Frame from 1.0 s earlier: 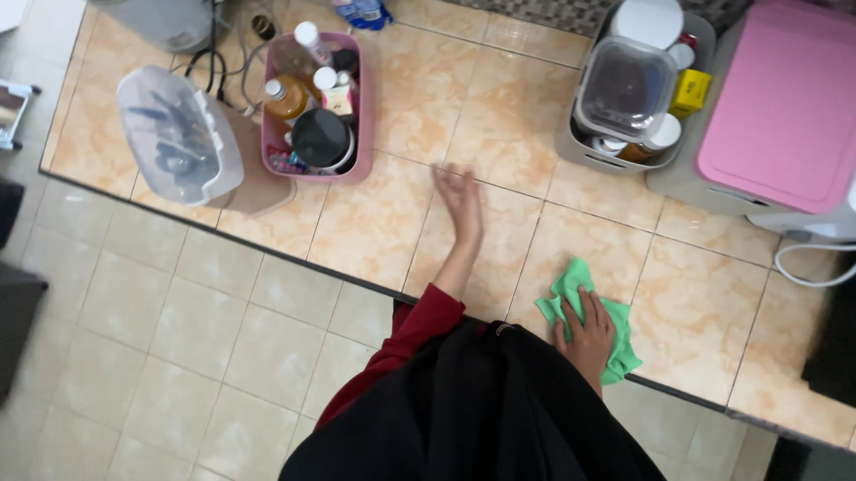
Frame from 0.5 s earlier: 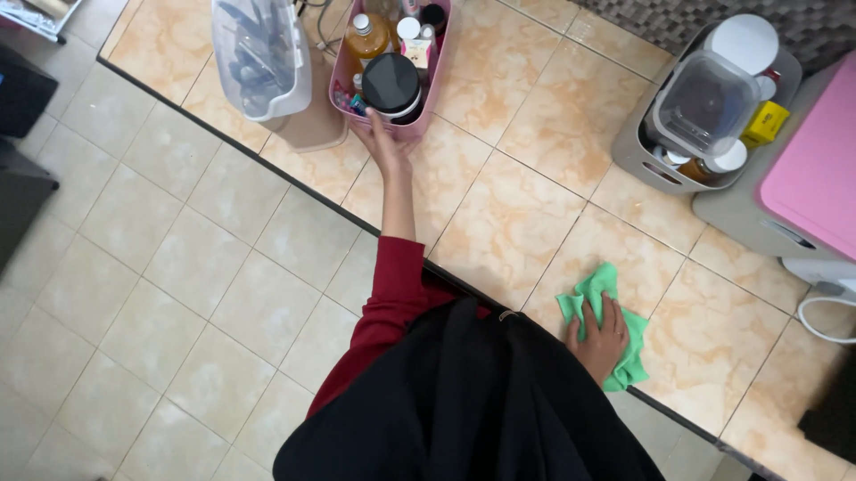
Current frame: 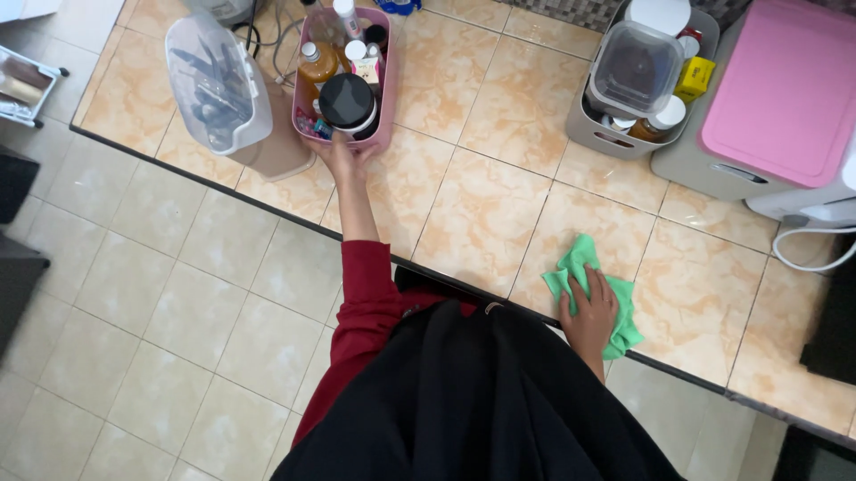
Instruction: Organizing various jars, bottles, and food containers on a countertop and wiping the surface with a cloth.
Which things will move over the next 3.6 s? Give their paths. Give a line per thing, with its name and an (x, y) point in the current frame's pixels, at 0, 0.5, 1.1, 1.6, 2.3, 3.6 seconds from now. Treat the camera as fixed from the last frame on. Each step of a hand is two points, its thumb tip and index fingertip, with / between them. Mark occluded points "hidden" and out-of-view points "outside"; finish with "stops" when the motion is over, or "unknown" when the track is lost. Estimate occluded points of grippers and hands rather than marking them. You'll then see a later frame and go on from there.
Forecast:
pink basket of bottles and jars: (344, 80) (374, 167) (394, 229) (398, 220) (410, 232) (323, 332)
green cleaning cloth: (591, 297) (601, 300) (545, 104) (538, 40) (483, 14) (422, 269)
left hand: (342, 126)/(305, 131) (360, 226)/(325, 222) (364, 284)/(333, 274) (371, 283)/(361, 271) (381, 291)/(368, 278) (343, 418)/(314, 401)
right hand: (566, 294)/(570, 277) (578, 290)/(584, 282) (518, 96)/(542, 75) (507, 39)/(517, 17) (455, 28)/(443, 7) (410, 294)/(392, 292)

